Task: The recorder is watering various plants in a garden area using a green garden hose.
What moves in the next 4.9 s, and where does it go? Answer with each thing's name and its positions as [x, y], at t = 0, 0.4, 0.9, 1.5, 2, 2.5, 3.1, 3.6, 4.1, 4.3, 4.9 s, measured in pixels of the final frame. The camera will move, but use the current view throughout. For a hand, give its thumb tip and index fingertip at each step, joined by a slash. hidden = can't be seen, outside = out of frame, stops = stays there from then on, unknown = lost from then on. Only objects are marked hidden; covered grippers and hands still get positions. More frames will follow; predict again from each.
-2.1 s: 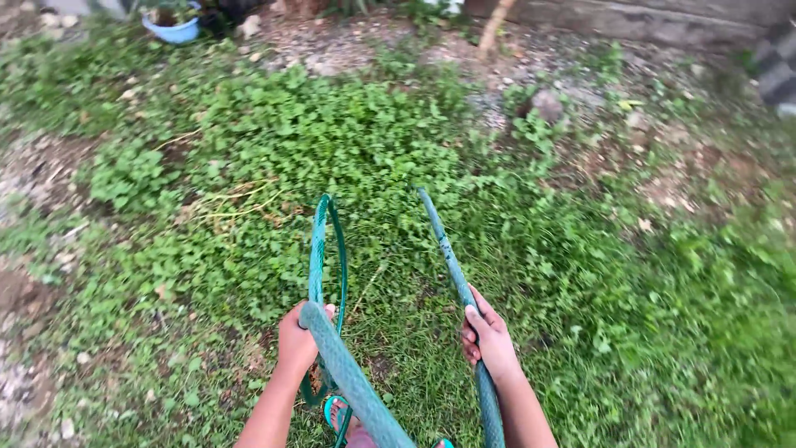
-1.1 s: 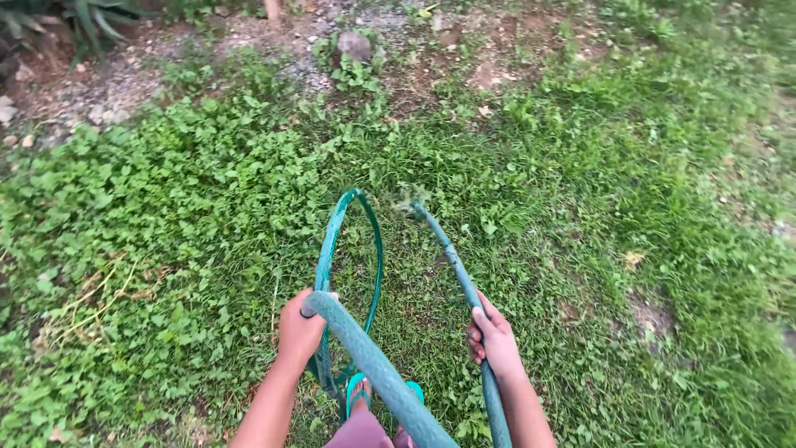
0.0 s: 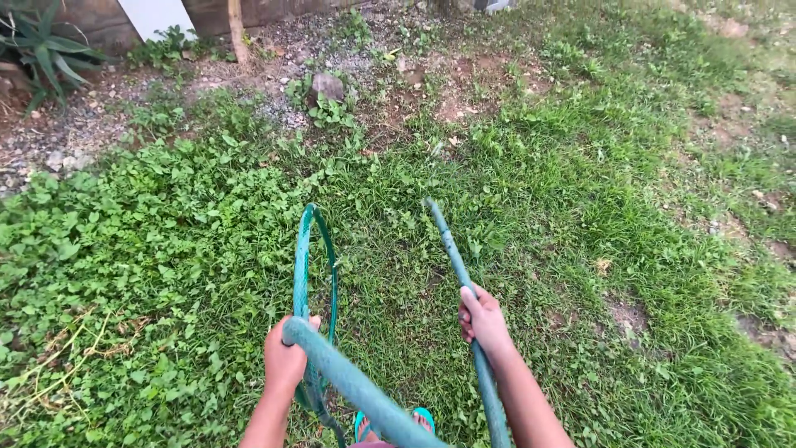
green garden hose: [303, 335] [310, 348] [320, 344] [305, 350] [285, 343] [307, 328] [269, 354] [242, 376] [315, 330] [336, 317] [312, 342]
left hand: [318, 321]/[315, 326] [324, 326]/[323, 333] [327, 330]/[323, 339] [312, 336]/[311, 339] [300, 324]/[296, 338] [316, 326]/[315, 322] [294, 328]/[292, 338] [259, 347]/[259, 356] [319, 319]/[314, 329] [346, 308]/[343, 308] [323, 322]/[320, 335]
right hand: [462, 293]/[460, 296] [450, 297]/[447, 280] [465, 300]/[464, 279] [454, 287]/[455, 266] [409, 276]/[407, 255] [477, 254]/[483, 232] [409, 247]/[410, 226] [377, 259]/[373, 241] [489, 261]/[490, 246] [513, 259]/[514, 243] [430, 243]/[423, 227]

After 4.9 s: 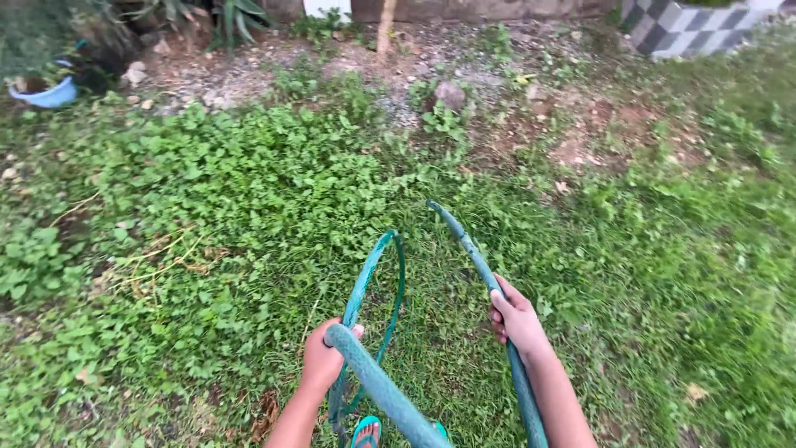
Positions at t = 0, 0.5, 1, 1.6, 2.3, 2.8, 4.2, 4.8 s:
green garden hose: [345, 341] [326, 337] [320, 341] [311, 339] [293, 339] [311, 329] [415, 329] [451, 353]
left hand: [361, 327]/[354, 337] [345, 314]/[339, 325] [351, 317]/[349, 322] [342, 316]/[340, 321] [323, 317]/[322, 323] [342, 310]/[339, 317] [446, 325]/[437, 327] [476, 350]/[467, 352]
right hand: [492, 295]/[491, 275] [454, 300]/[455, 272] [456, 297]/[459, 265] [442, 295]/[442, 261] [458, 293]/[464, 261] [499, 321]/[511, 290] outside/[666, 421] outside

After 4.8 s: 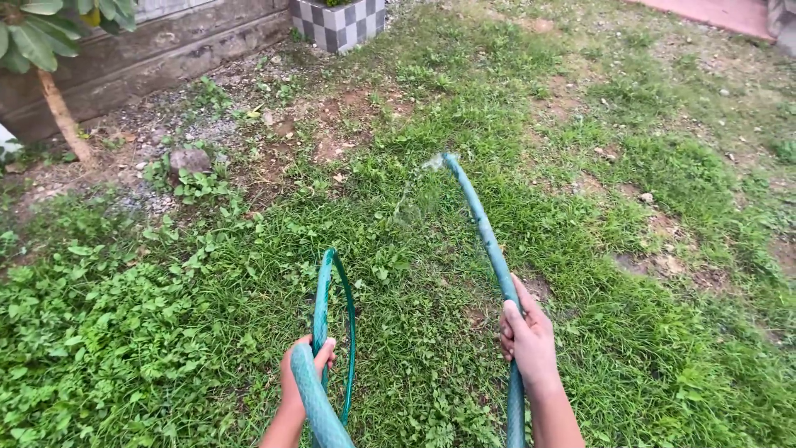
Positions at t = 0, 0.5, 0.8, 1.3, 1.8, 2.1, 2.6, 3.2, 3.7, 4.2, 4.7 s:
green garden hose: [303, 362] [310, 348] [309, 341] [305, 330] [247, 348] [226, 368] [221, 392] outside outside outside outside
left hand: [332, 341]/[330, 348] [341, 332]/[338, 339] [339, 328]/[334, 337] [329, 314]/[325, 322] [282, 328]/[281, 333] [254, 345]/[252, 354] [237, 380]/[234, 389] [236, 423]/[237, 432] outside outside outside
right hand: [505, 306]/[510, 276] [517, 312]/[523, 280] [523, 313]/[532, 284] [473, 340]/[482, 318] [398, 343]/[408, 320] [397, 342]/[404, 318] [390, 330]/[391, 310] [354, 317]/[341, 303] [345, 310]/[330, 299] [296, 333]/[281, 324] [253, 365]/[248, 366]

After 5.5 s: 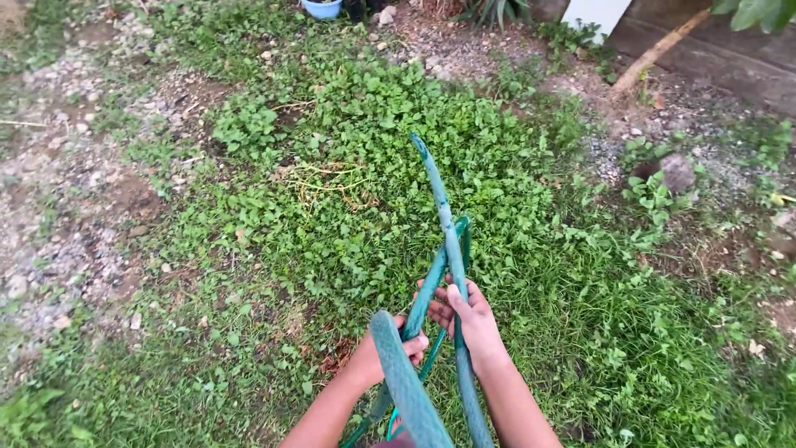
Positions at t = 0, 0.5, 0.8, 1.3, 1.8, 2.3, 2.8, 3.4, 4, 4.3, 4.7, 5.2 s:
green garden hose: [386, 333] [386, 352] [367, 358] [312, 371] [234, 361] [113, 339] [47, 262] [68, 193] [102, 194] [92, 198] [87, 197] [97, 199]
left hand: [424, 338]/[418, 340] [429, 394]/[430, 385] [405, 347]/[396, 358] [328, 335]/[329, 358] [245, 329]/[249, 353] [120, 307]/[121, 334] [39, 215]/[23, 243] [86, 198]/[77, 206] [119, 185]/[124, 180] [108, 190]/[118, 182] [101, 188]/[111, 188] [116, 191]/[121, 199]
right hand: [452, 286]/[446, 278] [474, 263]/[468, 257] [487, 269]/[474, 259] [474, 254]/[473, 259] [410, 231]/[414, 236] [350, 216]/[354, 223] [362, 193]/[359, 194] [310, 188]/[321, 178] [298, 188]/[313, 177] [283, 183]/[301, 172] [260, 198]/[258, 203] [223, 184]/[221, 188]

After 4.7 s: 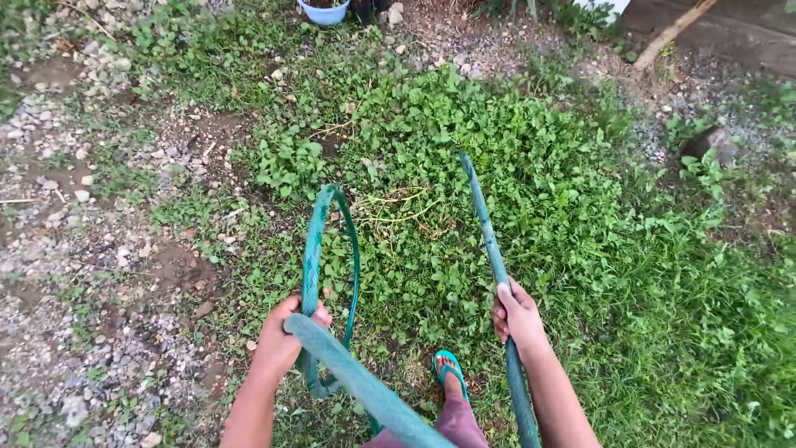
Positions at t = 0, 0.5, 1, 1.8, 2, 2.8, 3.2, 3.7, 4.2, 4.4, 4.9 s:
green garden hose: [306, 330] [324, 331] [391, 360] [337, 381] [335, 372] [336, 363] [359, 321] [327, 286] [320, 278] [325, 275] [341, 264]
left hand: [322, 316]/[322, 310] [348, 317]/[347, 323] [418, 375]/[420, 367] [348, 367]/[342, 372] [332, 371]/[320, 363] [351, 344]/[336, 351] [361, 331]/[351, 318] [326, 288]/[317, 279] [320, 280]/[309, 277] [326, 279]/[310, 270] [346, 271]/[333, 266]
right hand: [499, 286]/[495, 292] [467, 282]/[461, 285] [447, 285]/[448, 282] [530, 300]/[531, 303] [552, 308]/[549, 287] [521, 295]/[516, 300] [525, 282]/[524, 286] [505, 260]/[506, 245] [497, 241]/[498, 225] [505, 232]/[507, 219] [495, 235]/[497, 223]

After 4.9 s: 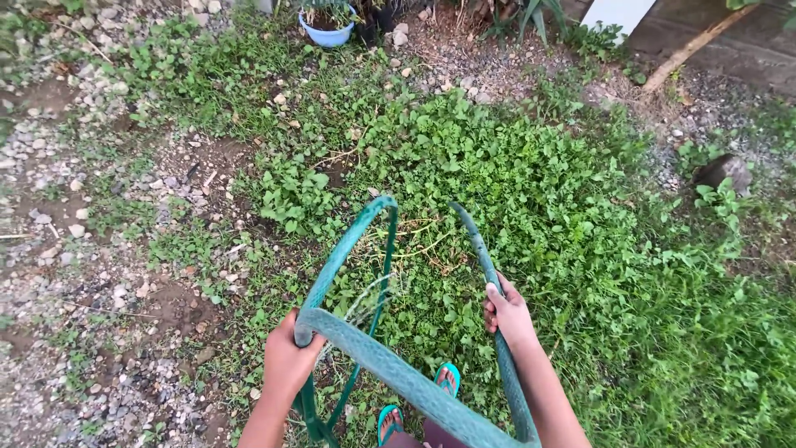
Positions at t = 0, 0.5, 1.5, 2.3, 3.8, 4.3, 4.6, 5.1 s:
green garden hose: [321, 321] [358, 247] [418, 225] [410, 239] [367, 275] [348, 286] [333, 305] [348, 294]
left hand: [325, 331]/[312, 324] [359, 260]/[346, 256] [415, 232]/[401, 229] [408, 250]/[392, 247] [385, 275]/[373, 280] [365, 289]/[354, 293] [358, 297]/[346, 301] [368, 289]/[354, 294]
right hand: [488, 288]/[491, 270] [469, 291]/[472, 268] [508, 284]/[507, 263] [512, 272]/[512, 252] [486, 267]/[495, 243] [483, 248]/[491, 224] [477, 245]/[486, 219] [480, 259]/[489, 234]

